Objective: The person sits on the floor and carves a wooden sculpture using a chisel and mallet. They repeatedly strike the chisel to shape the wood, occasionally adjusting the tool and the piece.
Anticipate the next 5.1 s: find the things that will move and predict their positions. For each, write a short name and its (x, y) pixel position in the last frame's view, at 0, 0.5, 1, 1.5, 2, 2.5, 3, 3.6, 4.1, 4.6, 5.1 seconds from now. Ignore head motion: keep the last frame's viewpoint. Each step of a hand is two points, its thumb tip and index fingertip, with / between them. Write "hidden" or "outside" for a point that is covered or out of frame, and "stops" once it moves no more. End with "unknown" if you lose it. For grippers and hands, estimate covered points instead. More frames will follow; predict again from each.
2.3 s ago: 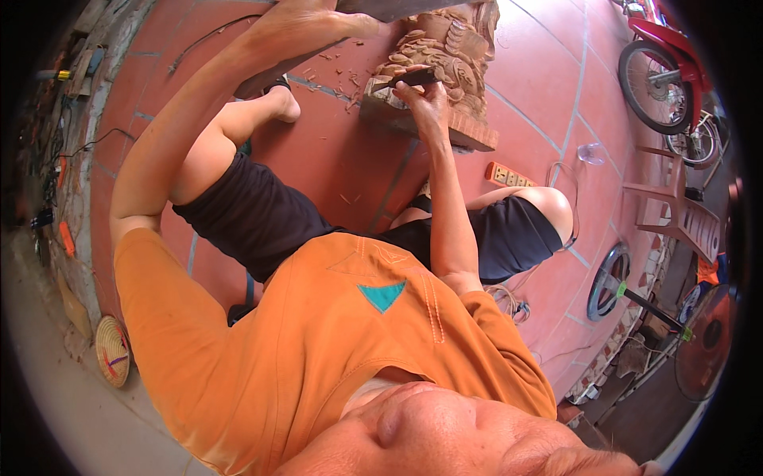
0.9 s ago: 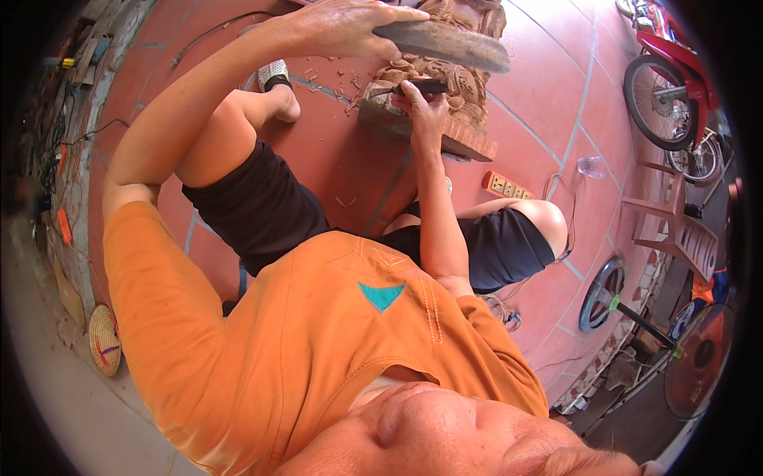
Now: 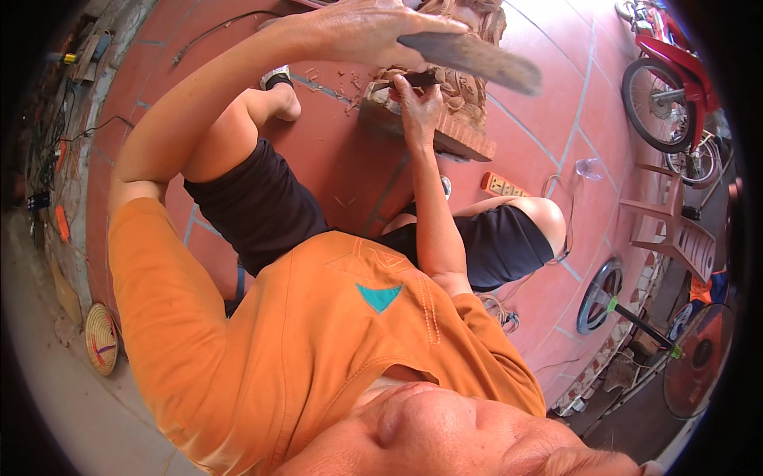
long wooden mallet stick: (435, 48) (409, 33) (425, 29) (438, 54) (414, 55) (411, 13) (411, 15) (430, 31) (438, 37) (431, 39) (425, 32)
left hand: (415, 64)/(455, 23) (390, 51)/(422, 10) (415, 52)/(449, 4) (414, 69)/(454, 30) (404, 67)/(447, 32) (388, 33)/outside (388, 34)/outside (409, 53)/(449, 7) (410, 61)/(450, 17) (410, 61)/(450, 16) (414, 57)/(449, 8)

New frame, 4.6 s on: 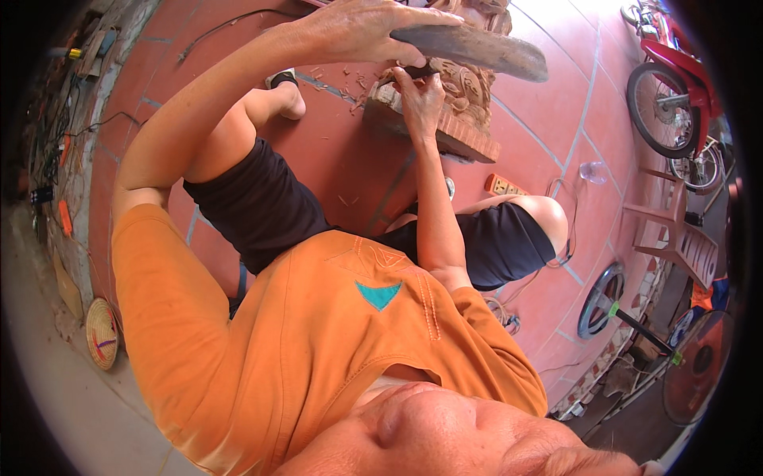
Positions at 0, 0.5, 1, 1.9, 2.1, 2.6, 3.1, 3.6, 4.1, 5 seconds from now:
long wooden mallet stick: (435, 39) (429, 32) (405, 53) (405, 50) (405, 28) (416, 43) (401, 51) (336, 37) (407, 30) (402, 49)
dark metal chisel: (415, 71) (421, 72) (415, 73) (416, 73) (429, 79) (419, 70) stops
left hand: (414, 61)/(454, 16) (418, 56)/(453, 8) (393, 66)/(434, 29) (391, 64)/(423, 26) (390, 48)/(420, 2) (399, 62)/(430, 18) (384, 66)/(421, 31) (410, 13)/outside (395, 59)/(395, 21) (384, 71)/(379, 38)
right hand: (397, 69)/(406, 69) (409, 68)/(415, 67) (398, 70)/(409, 69) (397, 71)/(409, 71) (414, 74)/(421, 73) (401, 69)/(410, 68) (401, 69)/(411, 66) (404, 70)/(409, 72) stops

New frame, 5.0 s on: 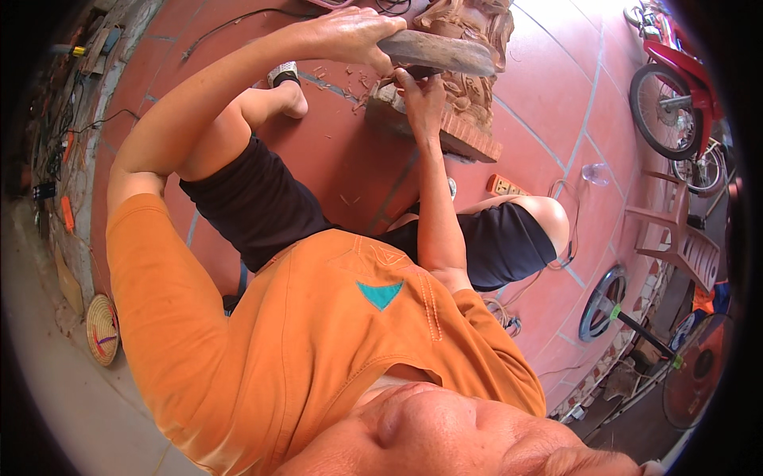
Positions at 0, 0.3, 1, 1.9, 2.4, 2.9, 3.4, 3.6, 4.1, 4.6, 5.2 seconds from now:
long wooden mallet stick: (403, 48) (411, 31) (399, 55) (408, 37) (392, 61) (390, 47) (372, 15) (378, 14) (315, 20) (407, 12) (402, 28)
dark metal chisel: (416, 73) (430, 78) (410, 77) (419, 79) (409, 86) (426, 82) (425, 77) (434, 81) (432, 70) (421, 79) (415, 75)
left hand: (384, 70)/(381, 37) (395, 57)/(394, 24) (380, 74)/(385, 42) (386, 62)/(392, 27) (373, 81)/(385, 49) (370, 70)/(380, 35) (367, 44)/(368, 4) (378, 42)/outside outside (385, 37)/outside (389, 57)/(401, 10)
right hand: (400, 71)/(409, 73) (418, 74)/(425, 72) (394, 75)/(404, 73) (405, 79)/(411, 76) (393, 82)/(401, 76) (409, 78)/(415, 78) (411, 73)/(420, 71) (419, 75)/(427, 74) (413, 66)/(420, 70) (404, 76)/(410, 75) (397, 77)/(408, 75)

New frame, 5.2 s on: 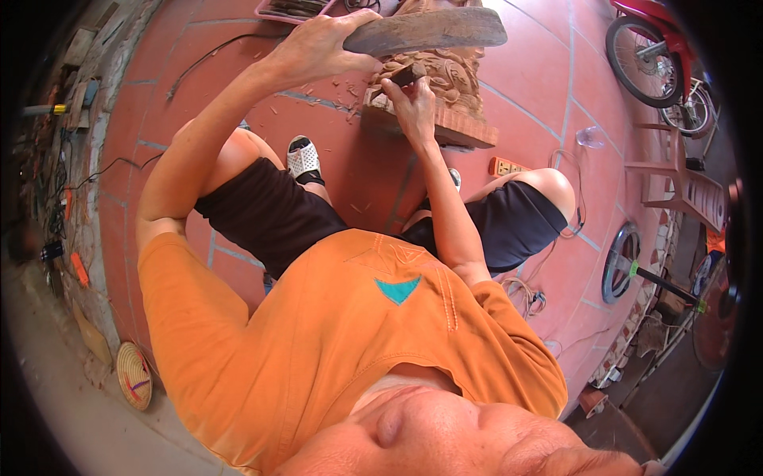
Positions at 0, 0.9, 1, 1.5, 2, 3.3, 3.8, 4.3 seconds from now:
long wooden mallet stick: (384, 36) (376, 48) (377, 40) (392, 29) (393, 30) (289, 89) (281, 103) (290, 104)
dark metal chisel: (402, 77) (411, 76) (415, 80) (405, 74) (401, 70) (393, 69) (368, 55) (357, 58)
left hand: (377, 66)/(379, 18) (360, 70)/(370, 33) (362, 62)/(372, 23) (385, 59)/(377, 11) (383, 61)/(376, 17) (316, 63)/(310, 60) (303, 99)/(294, 99) (312, 106)/(301, 101)
right hand: (385, 82)/(394, 78) (395, 75)/(401, 75) (401, 77)/(407, 73) (389, 77)/(396, 75) (384, 75)/(394, 73) (376, 75)/(389, 72) (359, 73)/(371, 52) (348, 80)/(357, 51)

